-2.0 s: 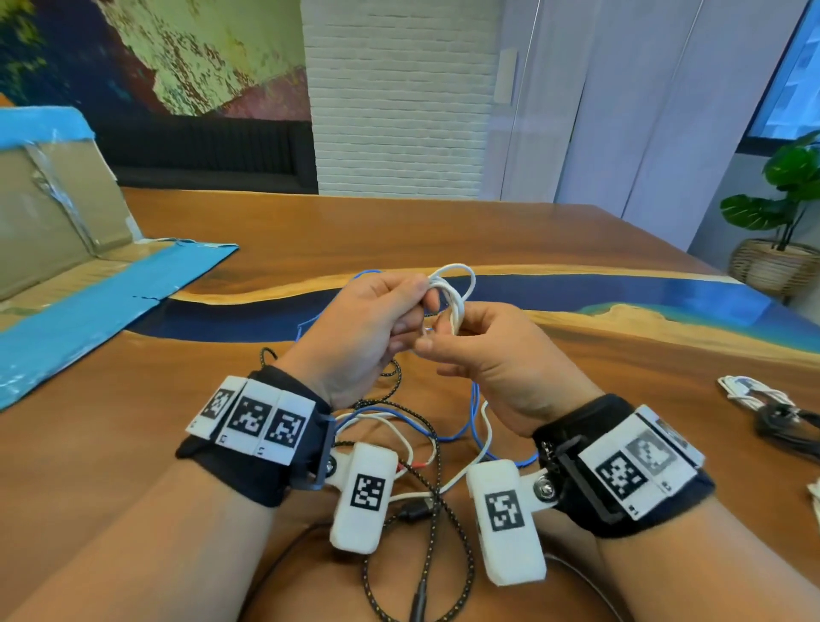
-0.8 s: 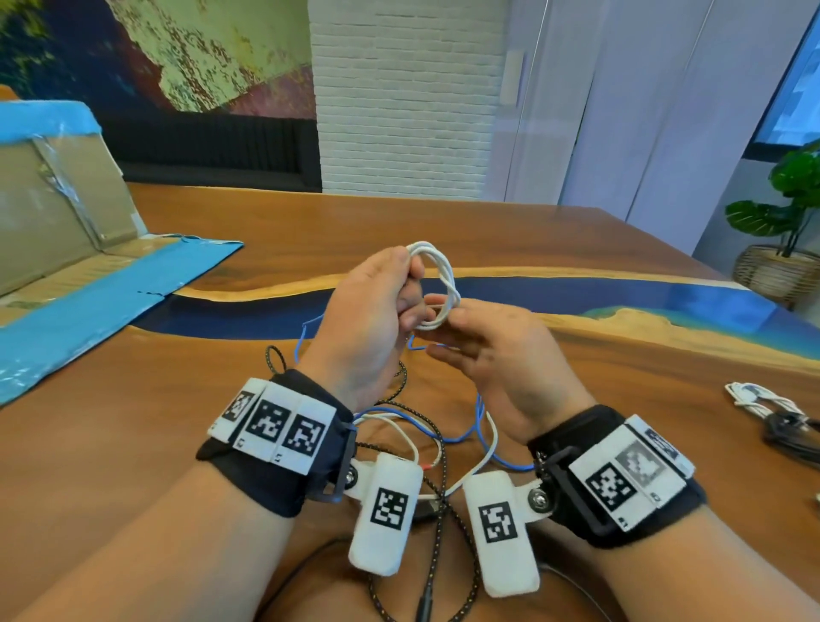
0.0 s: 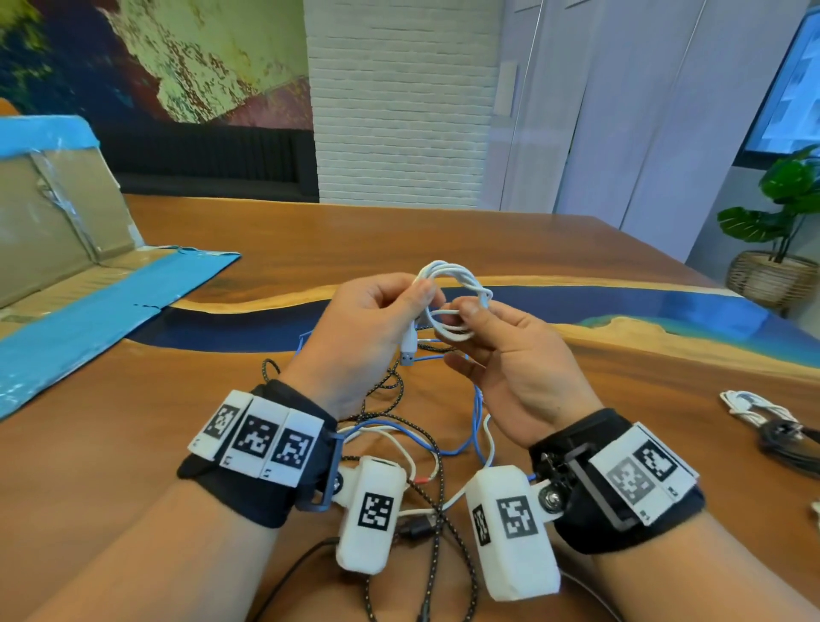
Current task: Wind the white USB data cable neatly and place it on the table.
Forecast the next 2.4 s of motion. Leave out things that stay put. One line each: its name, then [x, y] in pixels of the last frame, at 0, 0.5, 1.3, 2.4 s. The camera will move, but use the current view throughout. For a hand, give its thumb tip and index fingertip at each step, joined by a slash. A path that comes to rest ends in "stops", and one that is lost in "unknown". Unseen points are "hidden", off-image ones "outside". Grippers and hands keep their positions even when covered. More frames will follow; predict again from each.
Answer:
white USB cable: [451, 299] [439, 295] [429, 280] [453, 293]
left hand: [435, 276]/[450, 307] [412, 277]/[430, 299] [402, 271]/[421, 286] [422, 298]/[452, 314]
right hand: [461, 307]/[448, 307] [454, 323]/[459, 290] [467, 315]/[464, 309] [462, 317]/[451, 304]

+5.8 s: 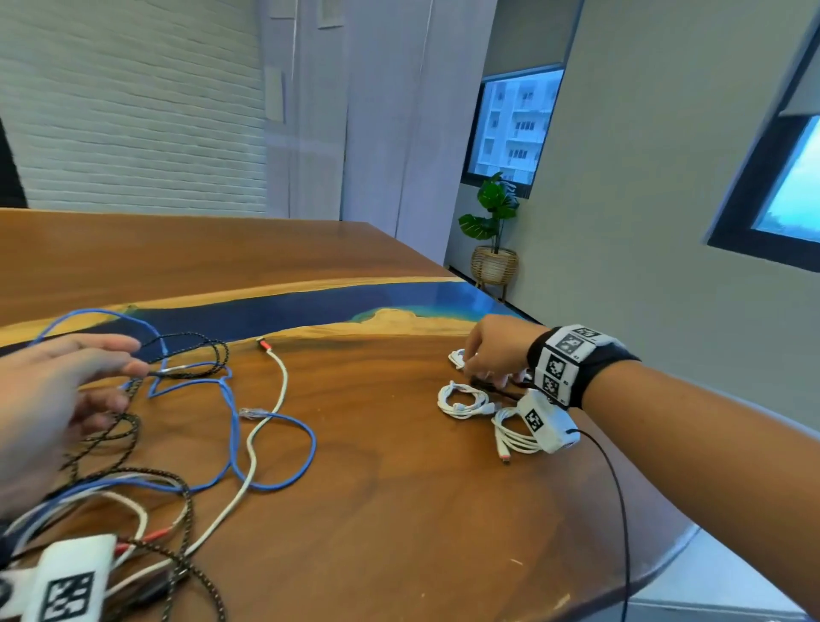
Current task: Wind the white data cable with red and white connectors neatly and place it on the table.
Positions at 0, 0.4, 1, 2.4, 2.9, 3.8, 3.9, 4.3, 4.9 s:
white cable with red and white connectors: [224, 507] [224, 507] [176, 312] [205, 323] [194, 351] [187, 324] [189, 308] [149, 382] [188, 364]
right hand: [466, 369]/[468, 371] [291, 403]/[282, 395] [213, 283]/[218, 295] [243, 346]/[215, 257] [234, 331]/[215, 330] [205, 330]/[185, 348] [250, 300]/[225, 310] [193, 398]/[138, 409] [218, 342]/[223, 348]

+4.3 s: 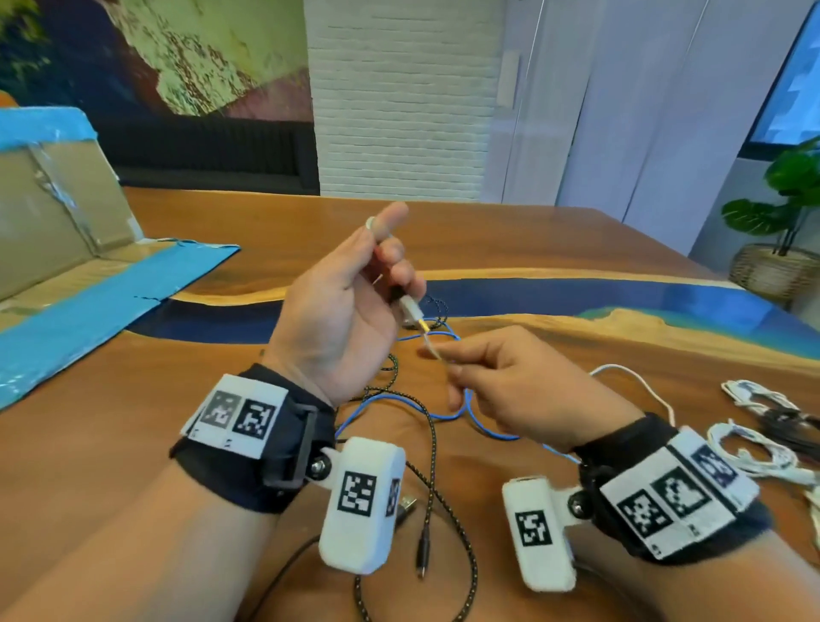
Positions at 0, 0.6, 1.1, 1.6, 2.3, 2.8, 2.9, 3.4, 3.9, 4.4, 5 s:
white cable with red and white connectors: [429, 341] [458, 332] [414, 329] [456, 361] [408, 340] [439, 341] [439, 333] [402, 315] [452, 362] [428, 336] [444, 324]
left hand: [374, 233]/[411, 213] [442, 316]/[453, 368] [391, 254]/[423, 247] [466, 340]/[478, 384] [401, 264]/[419, 258] [435, 295]/[424, 342] [425, 277]/[418, 320] [392, 265]/[412, 256] [457, 307]/[447, 368] [416, 287]/[412, 333] [430, 277]/[443, 316]
right hand: [458, 364]/[420, 362] [488, 317]/[493, 323] [440, 360]/[424, 383] [471, 341]/[488, 342] [427, 380]/[417, 394] [501, 315]/[487, 314] [492, 320]/[477, 321] [434, 374]/[423, 392] [485, 334]/[471, 330] [457, 319]/[417, 339] [456, 330]/[440, 329]

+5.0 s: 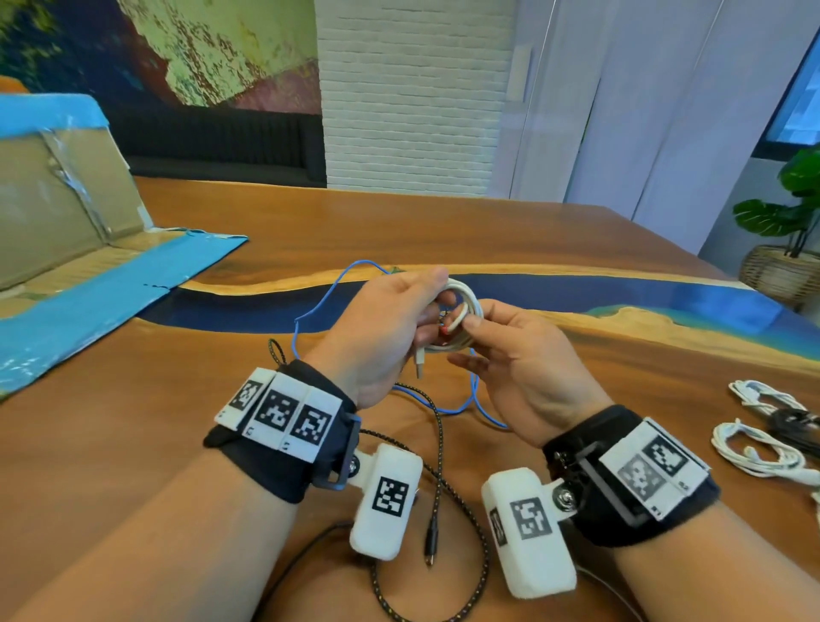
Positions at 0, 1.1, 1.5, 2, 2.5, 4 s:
white cable with red and white connectors: [452, 315] [461, 336] [453, 340] [450, 338] [452, 309] [460, 303]
left hand: [440, 269]/[452, 308] [452, 290]/[455, 329] [453, 299]/[467, 305] [445, 295]/[437, 336] [431, 269]/[437, 292] [435, 298]/[456, 278]
right hand: [464, 322]/[448, 320] [451, 336]/[449, 297] [468, 328]/[484, 335] [502, 311]/[509, 325] [471, 314]/[452, 312] [481, 301]/[496, 280]

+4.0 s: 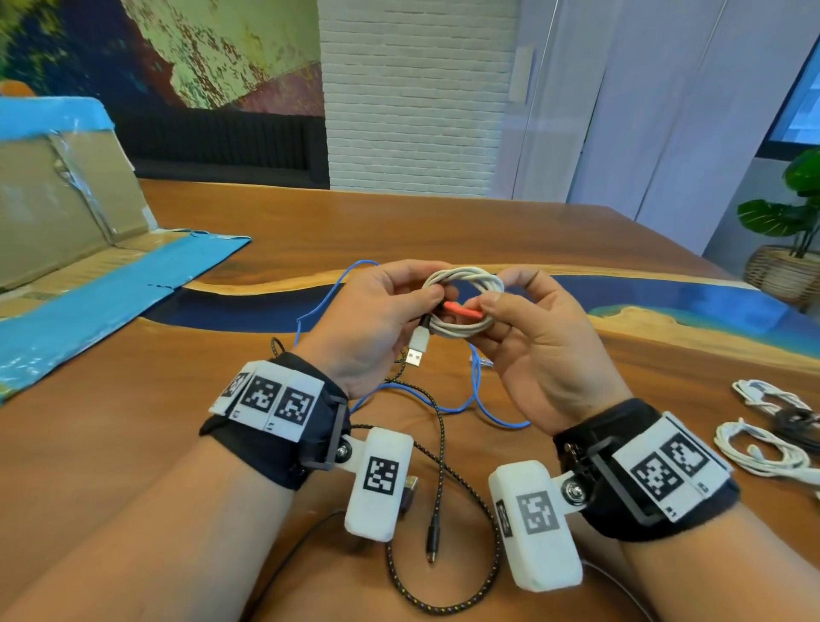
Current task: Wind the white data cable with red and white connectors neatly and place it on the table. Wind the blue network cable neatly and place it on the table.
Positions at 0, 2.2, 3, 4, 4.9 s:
blue network cable: [475, 385] [475, 385] [401, 376] [457, 241] [493, 195]
black braided cable: [441, 466] [441, 466] [441, 466] [396, 370] [425, 374]
left hand: [437, 296]/[457, 277] [431, 288]/[439, 302] [387, 286]/[398, 286] [390, 300]/[403, 296] [410, 261]/[421, 235]
right hand: [482, 299]/[498, 279] [746, 368]/[747, 374] [422, 380]/[395, 387] [517, 209]/[488, 202] [544, 216]/[515, 203]

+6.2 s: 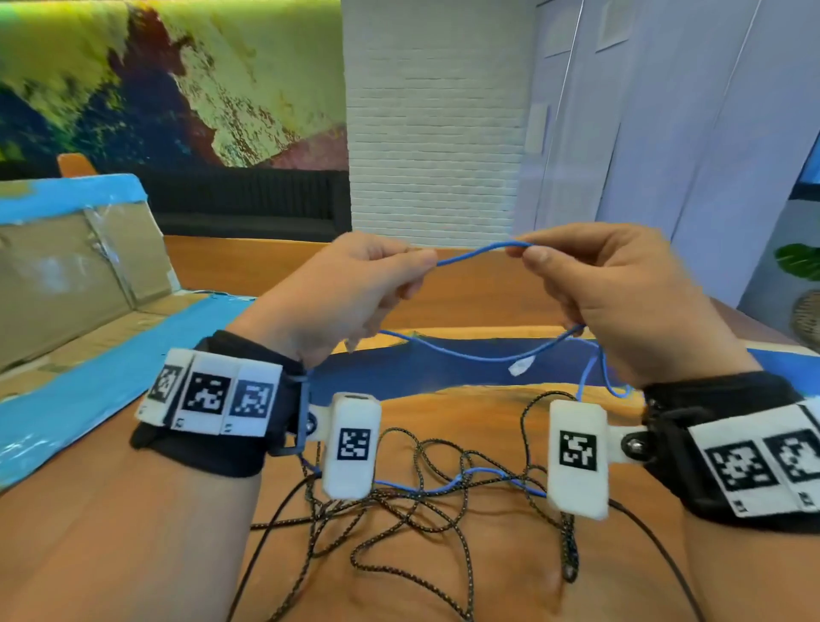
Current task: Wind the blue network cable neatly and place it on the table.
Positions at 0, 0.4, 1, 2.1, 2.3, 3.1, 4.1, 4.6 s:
blue network cable: [484, 251] [488, 221] [433, 290] [497, 241] [510, 205] [344, 269] [459, 233] [460, 278]
black braided cable: [423, 500] [423, 500] [423, 500] [423, 500] [423, 500] [423, 500] [447, 509] [448, 506]
left hand: [433, 255]/[406, 301] [386, 187]/[406, 209] [354, 158]/[395, 143] [458, 268]/[442, 292] [500, 295]/[472, 323] [369, 192]/[375, 223] [383, 269]/[366, 321] [396, 313]/[352, 349]
right hand: [526, 251]/[509, 257] [509, 313]/[492, 286] [449, 328]/[416, 322] [556, 203]/[545, 216] [555, 195]/[547, 196] [416, 394]/[400, 315] [566, 252]/[539, 238] [557, 257]/[534, 233]

